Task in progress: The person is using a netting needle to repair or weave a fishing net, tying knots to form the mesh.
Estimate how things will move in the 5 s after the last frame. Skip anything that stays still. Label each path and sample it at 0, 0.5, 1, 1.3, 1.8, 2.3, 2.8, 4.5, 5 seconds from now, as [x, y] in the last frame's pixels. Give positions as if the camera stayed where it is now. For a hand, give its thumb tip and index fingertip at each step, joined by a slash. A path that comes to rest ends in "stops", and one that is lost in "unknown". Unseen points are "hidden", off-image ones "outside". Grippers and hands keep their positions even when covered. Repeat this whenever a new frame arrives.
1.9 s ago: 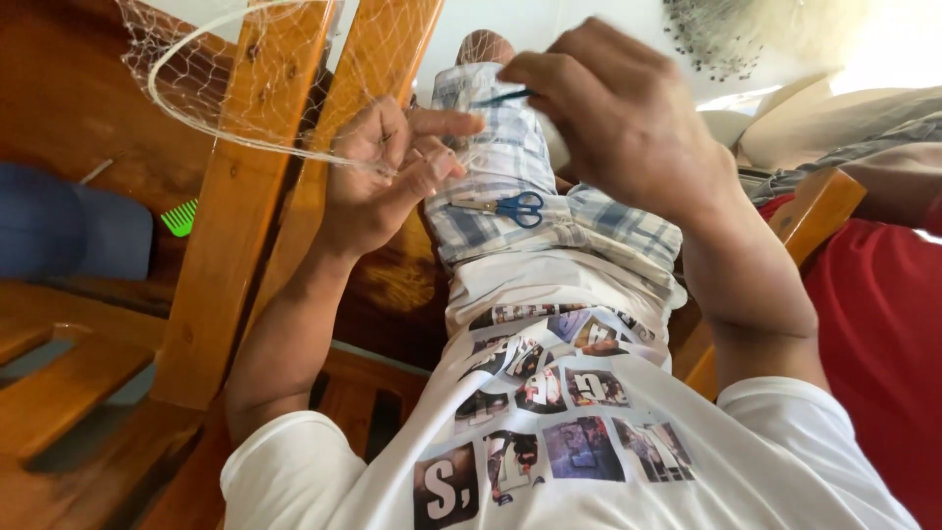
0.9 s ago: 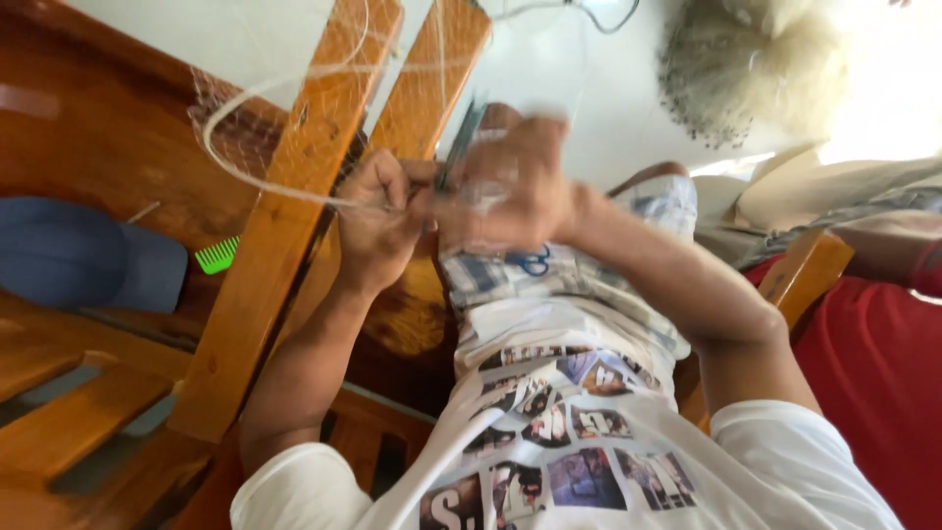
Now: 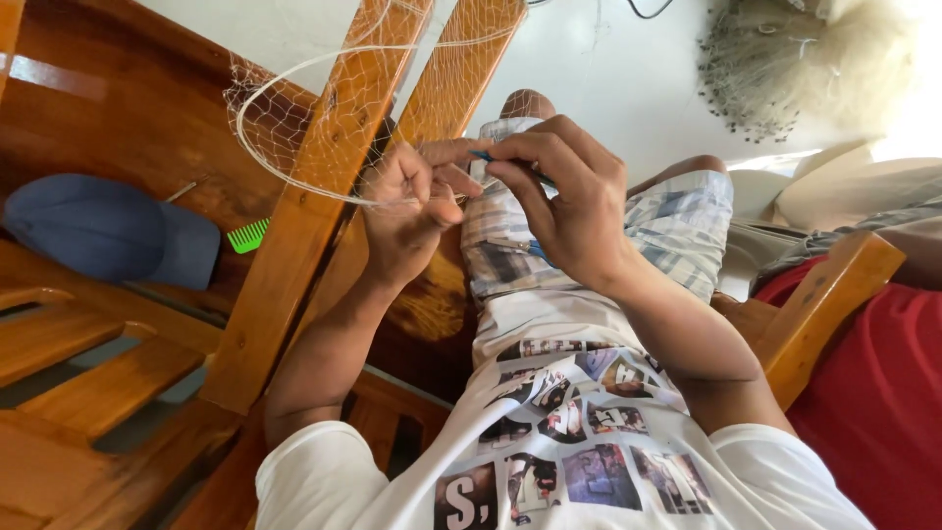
fishing net with white edge cord: [331, 118] [341, 131] [336, 140] [329, 144] [333, 144] [328, 125] [359, 125] [432, 113] [414, 111]
blue netting needle: [515, 166] [645, 223] [586, 214] [580, 267] [613, 244] hidden hidden hidden [495, 225]
left hand: [462, 214]/[429, 202] [483, 192]/[444, 207] [492, 203]/[449, 208] [492, 204]/[448, 209] [493, 191]/[445, 210] [496, 188]/[444, 193] [469, 213]/[427, 202] [477, 203]/[437, 209] [464, 203]/[420, 203]
right hand: [495, 157]/[493, 152] [602, 196]/[592, 200] [536, 182]/[528, 196] [551, 222]/[533, 223] [542, 243]/[525, 235] [494, 398]/[488, 307] [605, 200]/[560, 186] [476, 413]/[449, 393] [513, 234]/[505, 204]

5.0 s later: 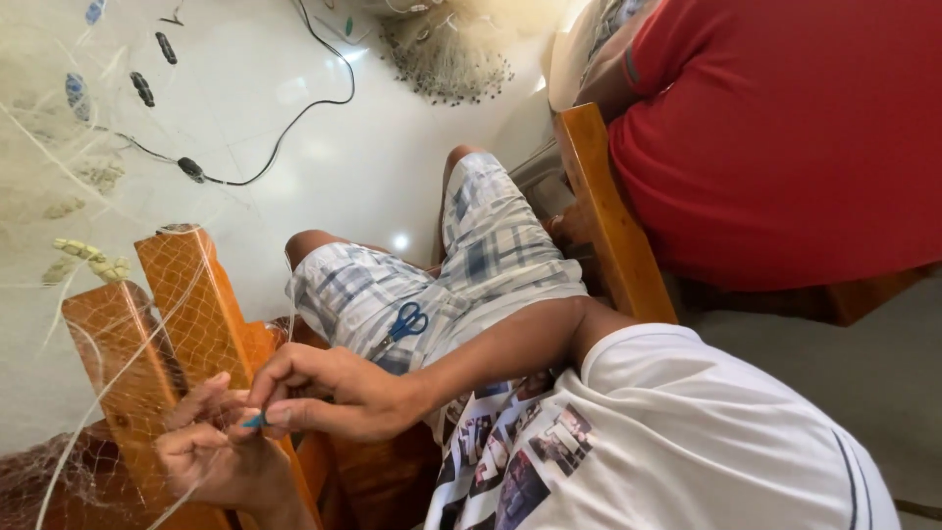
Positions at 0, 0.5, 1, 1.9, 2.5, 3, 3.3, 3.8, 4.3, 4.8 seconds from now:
fishing net with white edge cord: [132, 405] [86, 472] [86, 488] [86, 465] [99, 444] [92, 476] [104, 479] [126, 474] [115, 488] [114, 481]
blue netting needle: [256, 421] [193, 368] [245, 304] hidden hidden hidden hidden [344, 373] [289, 371] [274, 374]
left hand: [240, 417]/[223, 441] [224, 406]/[219, 435] [246, 389]/[224, 437] [233, 373]/[213, 421] [208, 377]/[202, 416] [200, 393]/[201, 429] [220, 394]/[220, 426] [257, 401]/[243, 441] [252, 402]/[248, 442] [254, 403]/[253, 439]
right hand: [274, 414]/[253, 398] [211, 370]/[177, 374] [250, 365]/[230, 306] [334, 365]/[315, 369] [381, 354]/[380, 355] [390, 346]/[388, 347] [385, 345]/[379, 345] [321, 417]/[316, 406] [260, 386]/[263, 380] [249, 383]/[245, 381]

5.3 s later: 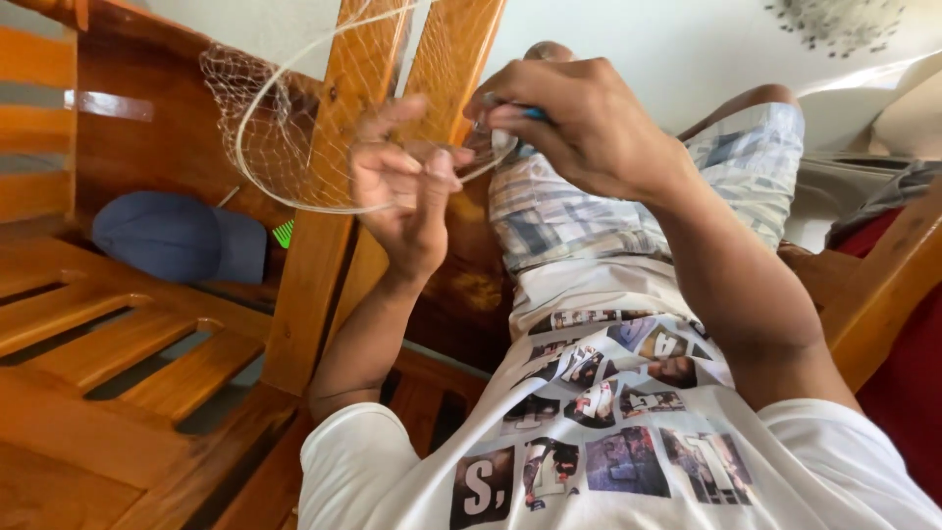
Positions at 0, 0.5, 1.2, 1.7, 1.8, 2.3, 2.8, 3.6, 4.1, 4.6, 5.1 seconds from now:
fishing net with white edge cord: [316, 125] [324, 131] [357, 149] [308, 78] [293, 63] [293, 75] [311, 64] [339, 59] [449, 59] [450, 83] [418, 96]
blue netting needle: [524, 112] [562, 130] [538, 199] hidden hidden hidden [583, 130] [505, 84] [410, 226] [504, 134] [641, 2]
blue-handled scissors: hidden hidden hidden hidden hidden hidden [551, 189] [444, 151] [352, 261] [345, 261] [361, 258]
left hand: [439, 157]/[422, 160] [442, 178]/[430, 181] [480, 202]/[469, 210] [373, 120]/[363, 106] [337, 97]/[341, 80] [336, 123]/[339, 95] [367, 114]/[368, 97] [333, 118]/[355, 106] [557, 78]/[588, 57] [503, 111]/[523, 91] [417, 190]/[440, 172]
right hand: [490, 121]/[481, 113] [509, 121]/[502, 104] [508, 192]/[511, 167] [576, 174]/[549, 166] [556, 215]/[539, 221] [523, 275]/[512, 268] [555, 141]/[562, 136] [459, 105]/[474, 92] [376, 249]/[398, 237] [423, 220]/[422, 226] outside

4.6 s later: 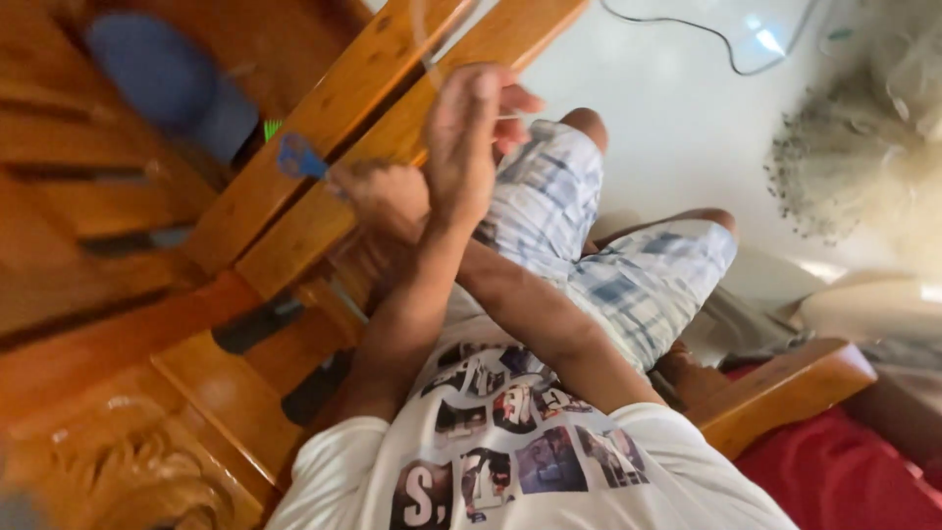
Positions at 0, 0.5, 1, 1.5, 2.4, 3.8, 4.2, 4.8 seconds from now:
fishing net with white edge cord: [456, 37] [427, 34] [429, 72] [482, 107] [376, 102] [467, 133] [568, 127] [607, 159]
blue netting needle: [493, 120] [639, 69] [748, 178] [754, 203] [777, 196] [653, 216] [701, 220] [716, 237]
blue-handled scissors: [309, 162] [330, 173] stops
left hand: [486, 80]/[513, 80] [390, 110]/[417, 109] [298, 115]/[325, 95] [417, 174]/[458, 115] [338, 137]/[376, 67] [511, 208]/[541, 188] [545, 199]/[523, 126] [620, 207]/[618, 193]
right hand: [396, 164]/[394, 171] outside [741, 139]/[733, 149] [720, 168]/[706, 167] [743, 163]/[772, 178] [677, 177]/[618, 155] [664, 200]/[656, 201] [673, 217]/[656, 204]

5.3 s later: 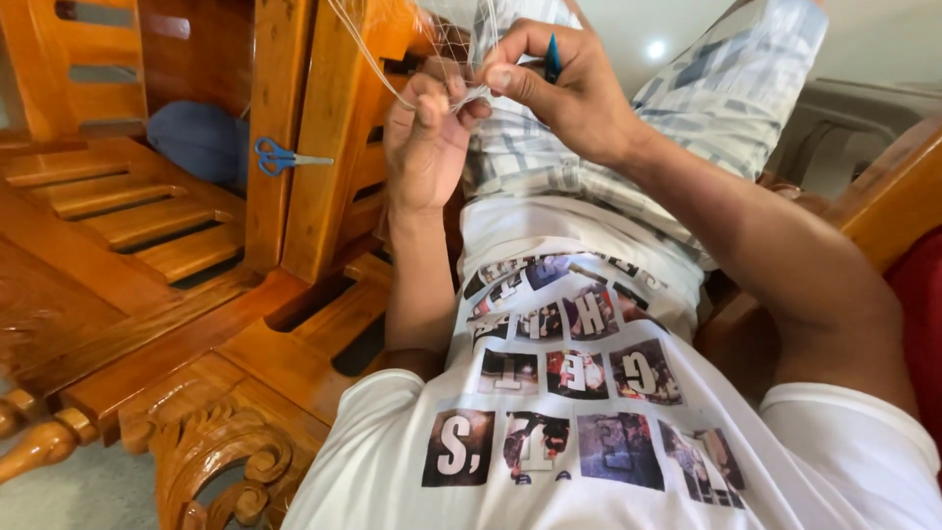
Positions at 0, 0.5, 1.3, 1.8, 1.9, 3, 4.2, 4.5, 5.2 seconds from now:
fishing net with white edge cord: [412, 37] [398, 58] [344, 85] [262, 78] [284, 60] [281, 51] [262, 76] [267, 83] [275, 80]
blue netting needle: [552, 62] [538, 92] [489, 62] hidden hidden [508, 210] hidden hidden [547, 124]
blue-handled scissors: [287, 159] [287, 159] [287, 159] [301, 162] [319, 174] [467, 189] [414, 88] [420, 80] [447, 81]
left hand: [431, 105]/[443, 110] [443, 143]/[435, 135] [376, 134]/[364, 142] [322, 147]/[309, 155] [342, 137]/[328, 145] [367, 124]/[353, 146] [355, 149]/[341, 168] [355, 159]/[348, 166] [353, 141]/[330, 143]
right hand: [489, 75]/[488, 76] [484, 95]/[482, 98] [448, 52]/[442, 72] [382, 169]/[392, 172] [398, 180]/[413, 182] [490, 227]/[504, 234] [522, 51]/[448, 42] [530, 24]/[437, 48] [569, 42]/[478, 36]

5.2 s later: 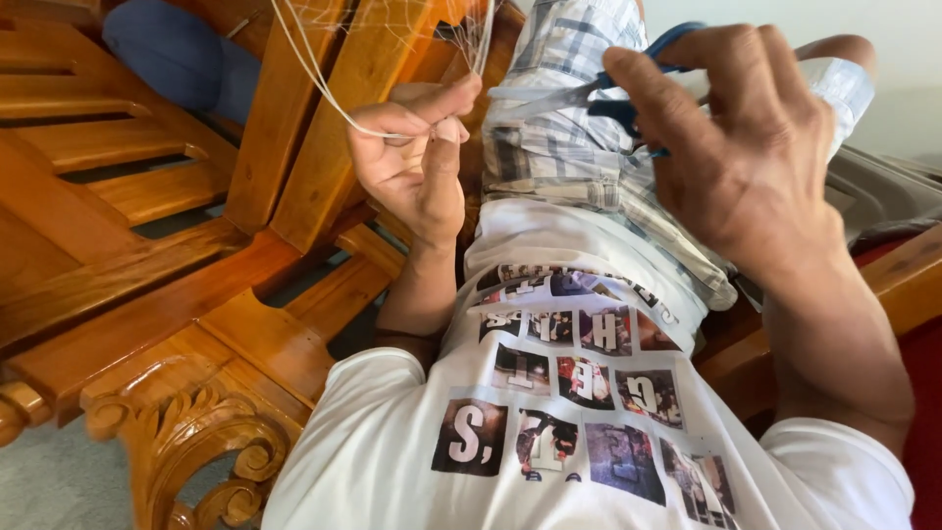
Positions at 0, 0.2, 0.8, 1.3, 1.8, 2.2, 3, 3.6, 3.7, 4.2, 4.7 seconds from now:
fishing net with white edge cord: [375, 37] [379, 41] [404, 43] [400, 35] [414, 18] outside outside outside outside outside [383, 47]
blue netting needle: [658, 152] [627, 169] [623, 191] [620, 208] [634, 198] [710, 67] [764, 59] [704, 61] [700, 56] [656, 115] [549, 135]
blue-handled scissors: [596, 93] [577, 101] [601, 87] [577, 125] [593, 113] outside outside [679, 34] [676, 29] [658, 35] [518, 87]
left hand: [451, 128]/[420, 124] [451, 134]/[408, 128] [472, 106]/[433, 69] [482, 106]/[414, 44] [480, 100]/[401, 35] [499, 73]/[470, 2] outside [463, 72]/[471, 54] [440, 65]/[449, 57] [413, 84]/[400, 74] [433, 96]/[385, 101]
right hand: [695, 66]/[627, 44] [675, 76]/[606, 54] [644, 113]/[646, 58] [611, 147]/[614, 105] [651, 128]/[632, 93] [640, 65]/[633, 12] [708, 55]/outside [655, 61]/outside [655, 45]/outside [592, 110]/[608, 23] [510, 124]/[511, 54]

